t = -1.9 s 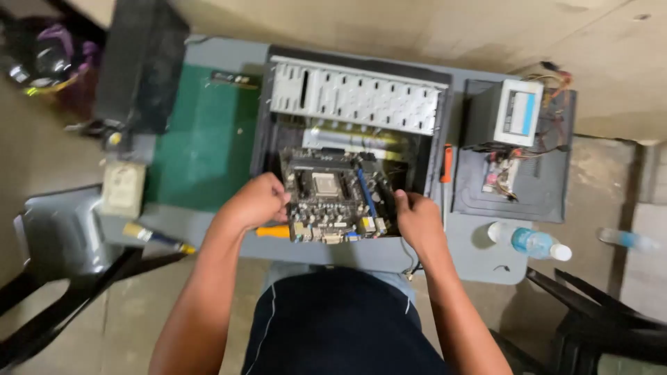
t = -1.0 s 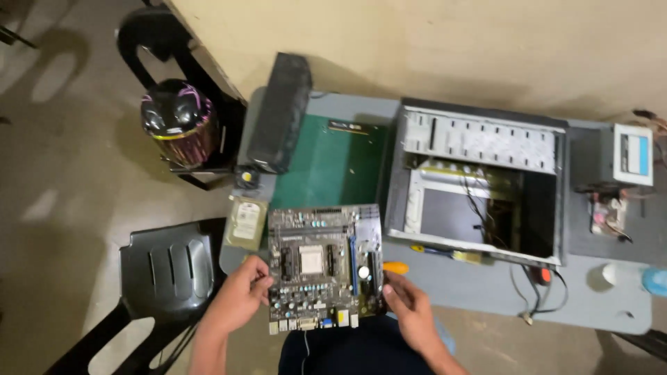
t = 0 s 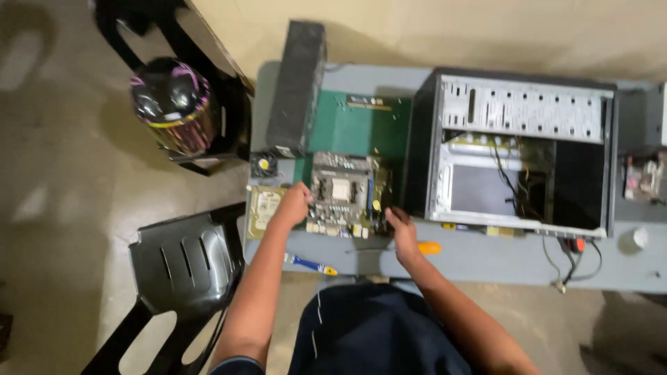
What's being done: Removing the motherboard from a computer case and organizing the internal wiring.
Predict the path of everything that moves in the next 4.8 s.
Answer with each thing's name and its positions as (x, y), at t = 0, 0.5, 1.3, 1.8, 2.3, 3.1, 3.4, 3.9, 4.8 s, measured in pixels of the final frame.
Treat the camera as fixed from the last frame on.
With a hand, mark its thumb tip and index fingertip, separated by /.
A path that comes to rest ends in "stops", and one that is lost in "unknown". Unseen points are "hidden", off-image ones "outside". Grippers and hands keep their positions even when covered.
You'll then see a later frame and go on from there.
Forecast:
open computer case: (516, 154) (516, 154) (516, 151) (515, 153) (523, 150) (533, 144) (533, 145) (508, 147) (500, 151)
left hand: (313, 202)/(307, 199) (304, 202)/(307, 197) (458, 198)/(457, 197) (434, 200)/(445, 196) (441, 195)/(442, 178) (444, 192)/(445, 181) (439, 196)/(439, 184) (395, 230)/(394, 229) (424, 227)/(425, 227)
right hand: (388, 207)/(394, 207) (384, 209)/(391, 202) (494, 275)/(483, 270) (563, 198)/(552, 189) (550, 191)/(536, 190) (550, 202)/(527, 207) (549, 197)/(527, 187) (544, 256)/(511, 215) (524, 245)/(507, 206)

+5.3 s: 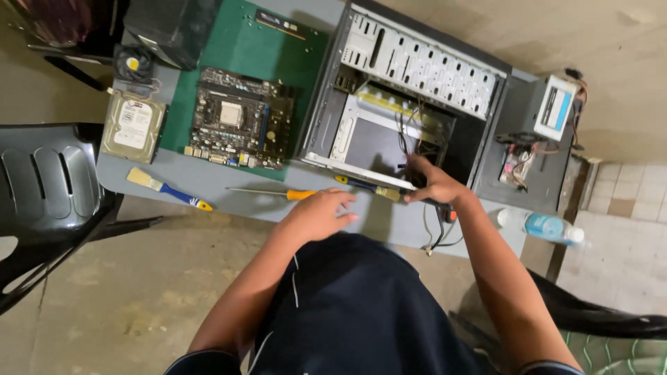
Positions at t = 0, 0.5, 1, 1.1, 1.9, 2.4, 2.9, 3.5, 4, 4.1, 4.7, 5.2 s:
metal I/O shield plate: hidden hidden hidden hidden hidden hidden (362, 169) (381, 141) (338, 178) (338, 181) (197, 168) (117, 152)
left hand: (350, 217)/(352, 201) (354, 187)/(358, 166) (349, 171)/(353, 167) (348, 169)/(354, 167) (359, 198)/(360, 200) (362, 198)/(360, 200) (351, 182)/(343, 177) (352, 198)/(347, 200) (365, 207)/(349, 165) (360, 204)/(345, 162) (206, 171)/(194, 157) (125, 152)/(137, 166)
right hand: (405, 200)/(407, 157) (404, 199)/(395, 171) (367, 163)/(368, 173) (360, 165)/(361, 170) (348, 165)/(357, 176) (353, 175)/(360, 184) (358, 162)/(373, 174) (393, 141)/(389, 141) (364, 181)/(341, 184) (360, 182)/(338, 187) (368, 181)/(354, 191) (339, 183)/(327, 184)

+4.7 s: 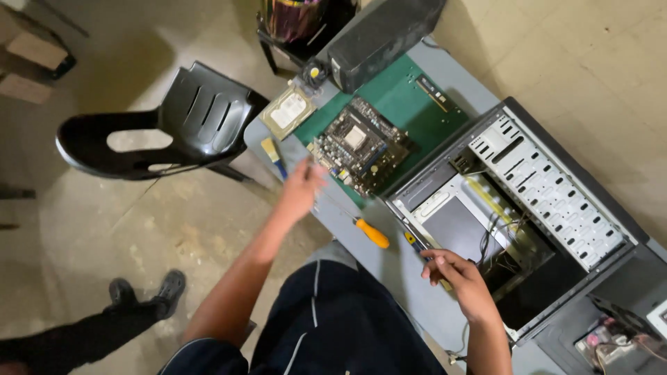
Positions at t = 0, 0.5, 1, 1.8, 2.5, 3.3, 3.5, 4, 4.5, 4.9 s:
open computer case: (516, 217) (516, 217) (516, 217) (516, 217) (516, 217) (516, 220) (511, 220) (521, 224) (549, 227) (552, 226)
metal I/O shield plate: (316, 165) (274, 126) (299, 104) (306, 103) (307, 98) (298, 111) stops
left hand: (321, 170)/(318, 156) (278, 128)/(278, 140) (303, 114)/(290, 102) (312, 113)/(293, 98) (320, 111)/(297, 71) (401, 251)/(430, 226) (412, 243)/(416, 231) (419, 231)/(417, 224) (462, 217)/(466, 208) (467, 217)/(477, 210)
right hand: (438, 256)/(419, 256) (412, 241)/(400, 236) (349, 235)/(344, 232) (339, 232)/(334, 231) (344, 244)/(339, 240) (492, 344)/(531, 340) (482, 331)/(501, 323) (495, 342)/(507, 335) (559, 344)/(578, 337) (571, 344)/(590, 338)

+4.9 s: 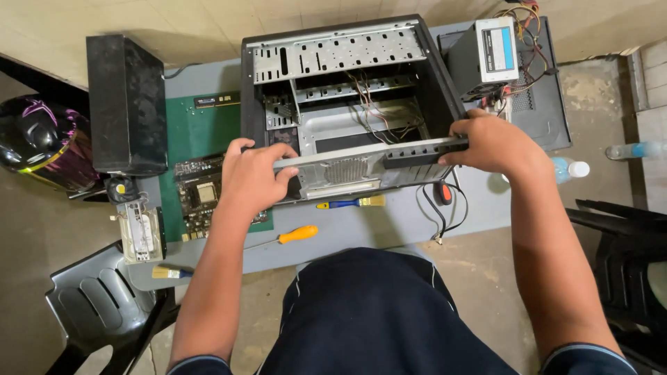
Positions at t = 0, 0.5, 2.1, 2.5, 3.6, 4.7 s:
open computer case: (349, 109) (349, 116) (363, 87) (367, 105) (355, 156) (355, 150)
left hand: (293, 172)/(294, 159) (300, 184)/(297, 176) (263, 44)/(267, 40) (267, 69)/(274, 67) (310, 240)/(307, 233) (264, 210)/(242, 173)
right hand: (444, 161)/(453, 141) (441, 174)/(451, 160) unknown

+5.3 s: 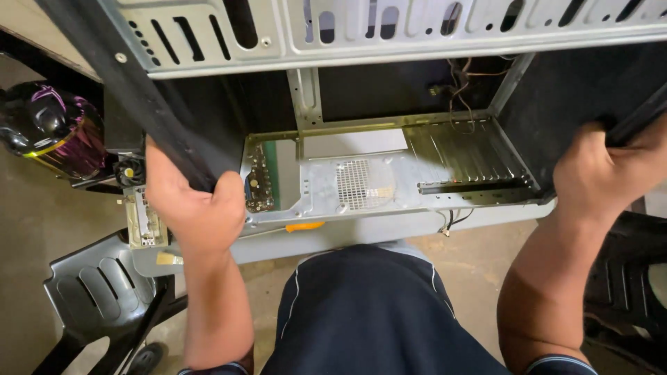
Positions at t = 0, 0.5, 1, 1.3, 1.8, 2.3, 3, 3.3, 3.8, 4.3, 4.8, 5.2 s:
open computer case: (380, 94) (373, 91) (373, 106) (375, 125) (371, 154) (365, 117) (361, 151) (360, 151) (360, 150) (356, 158) stops
thin orange and white wire: (367, 156) (367, 156) (367, 156) (367, 156) (367, 156) (367, 156) (367, 156) (367, 156) (312, 151) (332, 142) (359, 167) (360, 173)
left hand: (214, 174)/(206, 151) (233, 142)/(202, 94) (235, 151)/(216, 93) (222, 168)/(224, 126) (232, 185)/(236, 159) (256, 166)/(231, 118) (280, 197)/(265, 157) (280, 198)/(265, 159) (285, 201)/(267, 163) (356, 192)/(353, 184) (372, 197)/(374, 195) (369, 197)/(377, 197)
right hand: (602, 125)/(623, 82) (547, 116)/(558, 79) (543, 112)/(544, 87) (529, 135)/(543, 126) (511, 153)/(495, 90) (486, 137)/(497, 74) (454, 175)/(459, 131) (416, 169)/(419, 150) (339, 177)/(340, 177) (370, 202)/(365, 209) (378, 214)/(375, 217) (375, 221)/(380, 223)

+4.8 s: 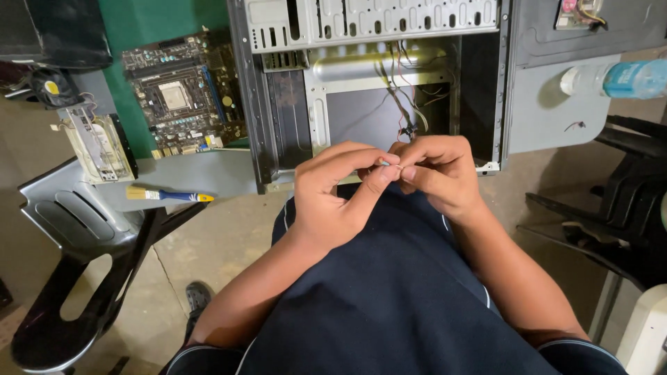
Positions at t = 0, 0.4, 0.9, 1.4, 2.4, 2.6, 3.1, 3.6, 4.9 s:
thin orange and white wire: (394, 166) (393, 170) (388, 165) (386, 167) (368, 144) (329, 115) (306, 110) (305, 122) (429, 93)
left hand: (395, 162)/(398, 158) (390, 159)/(402, 161) (385, 156)/(389, 156) (382, 160)/(391, 158) (342, 140)/(351, 143) (276, 127)/(281, 127) (241, 120)/(246, 117) (254, 124)/(262, 122) (433, 111)/(425, 92)
right hand: (397, 173)/(392, 175) (392, 181)/(399, 184) (390, 176)/(387, 179) (389, 176)/(390, 176) (380, 145)/(378, 132) (482, 86)/(477, 70) (465, 93)/(463, 87) (453, 122)/(452, 121) (450, 97)/(439, 118)

